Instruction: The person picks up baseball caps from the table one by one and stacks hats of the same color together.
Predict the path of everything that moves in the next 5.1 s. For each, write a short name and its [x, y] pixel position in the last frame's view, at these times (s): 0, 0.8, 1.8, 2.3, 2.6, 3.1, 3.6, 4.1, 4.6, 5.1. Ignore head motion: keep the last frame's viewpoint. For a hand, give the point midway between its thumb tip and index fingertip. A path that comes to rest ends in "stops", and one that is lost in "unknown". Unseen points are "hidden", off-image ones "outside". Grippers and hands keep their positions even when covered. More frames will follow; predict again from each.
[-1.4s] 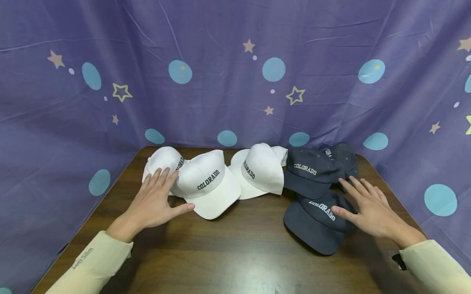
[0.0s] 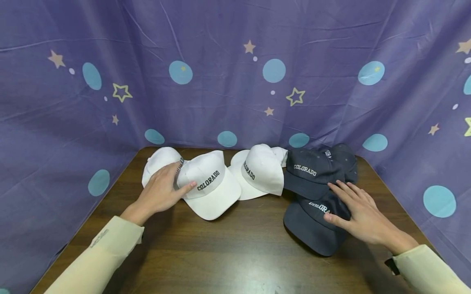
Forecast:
white Colorado baseball cap: [208, 184] [208, 184] [209, 184] [208, 186] [208, 185] [207, 187] [209, 193] [213, 204] [217, 215] [221, 224]
left hand: [183, 172] [181, 165] [184, 168] [183, 168] [187, 166] [189, 164] [192, 165] [200, 171] [206, 181] [213, 187]

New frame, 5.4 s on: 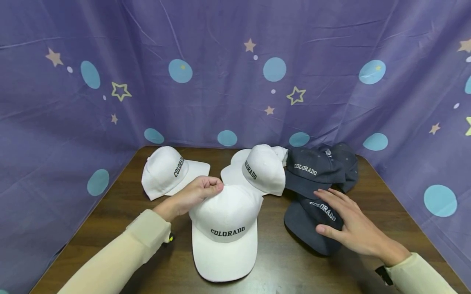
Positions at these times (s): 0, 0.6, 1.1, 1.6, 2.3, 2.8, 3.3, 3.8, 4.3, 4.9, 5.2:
white Colorado baseball cap: [225, 229] [231, 239] stops
left hand: [219, 190] [223, 198] [226, 196] [223, 189] [213, 187] [207, 186] [200, 187] [195, 187] [191, 188] [196, 189] [198, 190]

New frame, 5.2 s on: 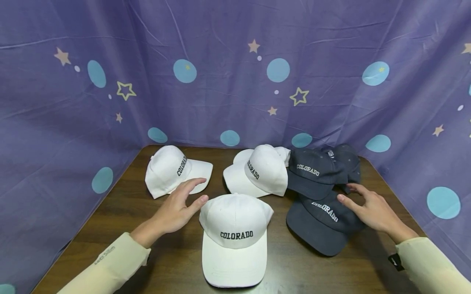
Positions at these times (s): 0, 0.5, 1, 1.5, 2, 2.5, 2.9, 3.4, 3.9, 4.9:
dark navy Colorado baseball cap: [324, 221] [324, 221] [324, 221] [324, 221] [323, 222] [325, 221] [329, 220] [347, 223] [344, 226] [337, 232]
right hand: [338, 190] [338, 191] [337, 193] [335, 197] [334, 201] [336, 201] [346, 193] [360, 193] unknown

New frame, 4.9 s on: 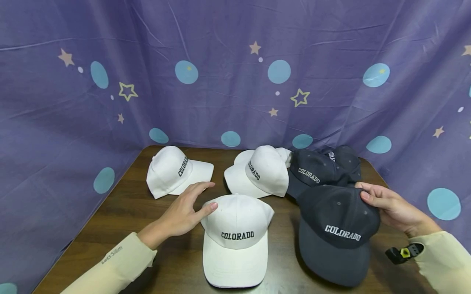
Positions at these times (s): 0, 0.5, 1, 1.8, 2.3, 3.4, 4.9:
dark navy Colorado baseball cap: [338, 233] [331, 238] [322, 242] stops
right hand: [353, 199] [342, 203] [329, 208] [326, 207] [328, 199] [335, 194] [337, 197]

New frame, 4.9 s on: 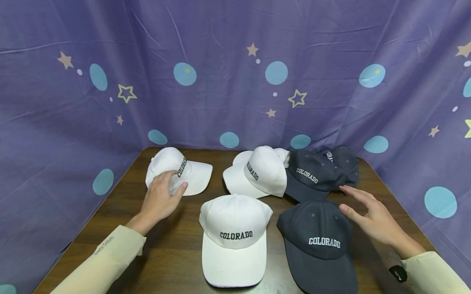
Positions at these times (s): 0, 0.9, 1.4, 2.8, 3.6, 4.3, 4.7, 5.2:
white Colorado baseball cap: [176, 170] [176, 170] [176, 170] [180, 178] [177, 168] [185, 161] [191, 159] [203, 162]
left hand: [176, 177] [159, 169] [151, 172] [157, 170] [155, 157] [159, 146] [164, 142] [173, 140]

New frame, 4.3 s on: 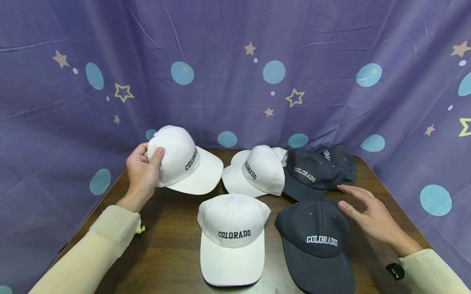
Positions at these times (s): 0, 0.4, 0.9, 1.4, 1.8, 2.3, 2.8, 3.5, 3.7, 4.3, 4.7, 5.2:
white Colorado baseball cap: [183, 161] [189, 158] [200, 162] [214, 174] [221, 185] [224, 199] [228, 214] [231, 229] [233, 232] [232, 238] stops
left hand: [157, 146] [161, 142] [171, 140] [186, 146] [195, 154] [203, 167] [211, 179] [217, 194] [218, 195] [218, 198] [215, 198] [214, 195]
right hand: [332, 195] [332, 195] [331, 196] [329, 198] [329, 200] [328, 200] [327, 200] [327, 200] stops

